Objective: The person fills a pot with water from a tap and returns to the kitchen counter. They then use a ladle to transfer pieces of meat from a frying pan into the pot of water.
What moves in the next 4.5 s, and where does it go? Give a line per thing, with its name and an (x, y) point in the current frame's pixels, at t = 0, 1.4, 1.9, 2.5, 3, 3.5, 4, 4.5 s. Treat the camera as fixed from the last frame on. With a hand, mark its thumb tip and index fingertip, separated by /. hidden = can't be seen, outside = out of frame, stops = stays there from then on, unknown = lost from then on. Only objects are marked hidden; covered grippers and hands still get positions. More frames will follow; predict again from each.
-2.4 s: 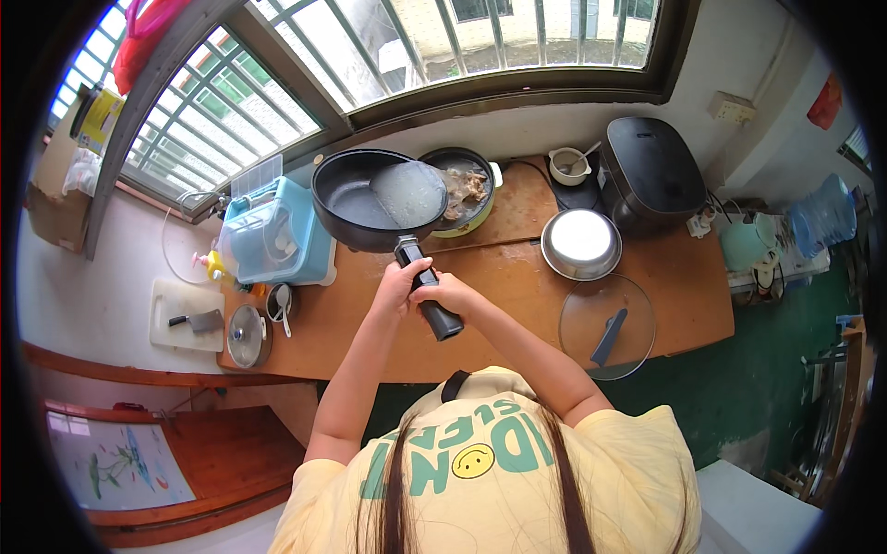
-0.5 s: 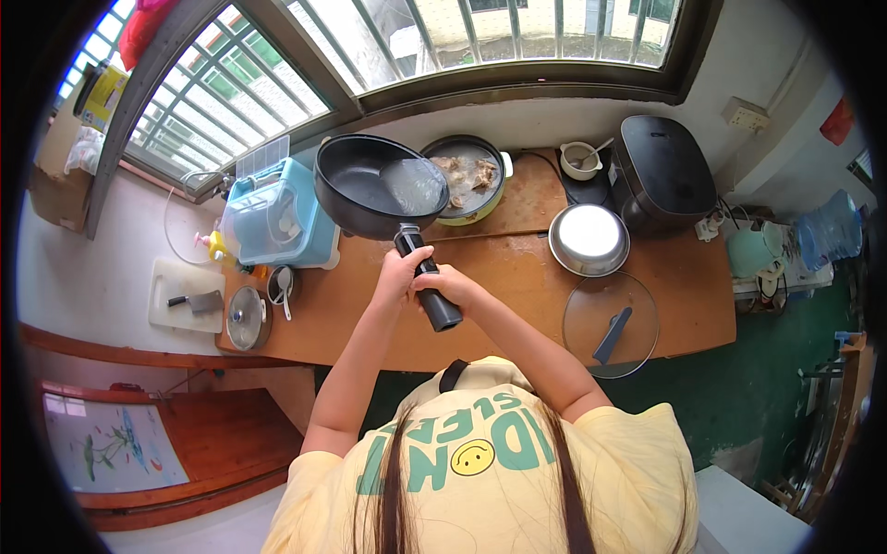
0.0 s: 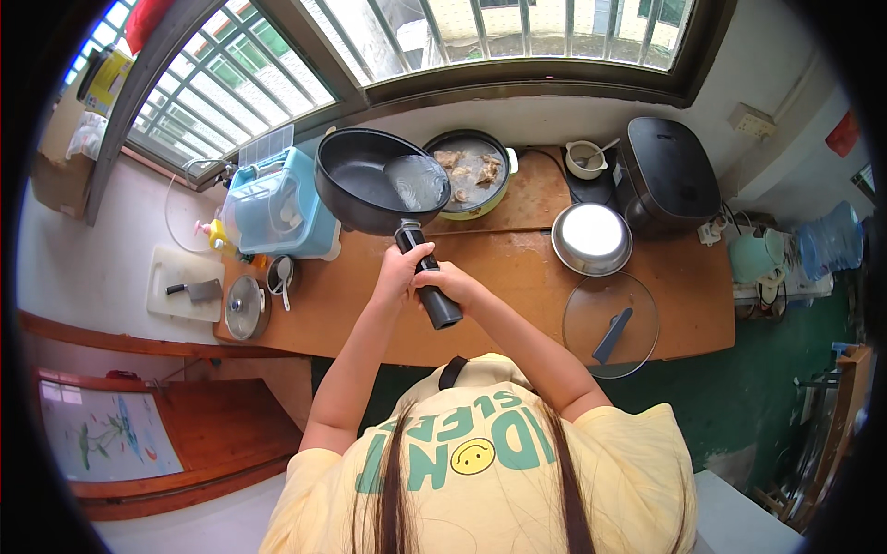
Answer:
black frying pan: (383, 179) (389, 171) (390, 172) (397, 162) (407, 146) (405, 147) (340, 256) (361, 271)
left hand: (428, 243)/(420, 250) (433, 239)/(423, 246) (434, 241)/(424, 247) (440, 233)/(427, 239) (452, 233)/(427, 232) (451, 238)/(427, 232) (402, 327)/(400, 318) (390, 351)/(397, 341)
right hand: (415, 280)/(411, 284) (421, 277)/(414, 282) (423, 278)/(415, 284) (428, 267)/(420, 276) (442, 259)/(428, 270) (441, 268)/(427, 280) (401, 356)/(403, 348) (384, 373)/(396, 358)

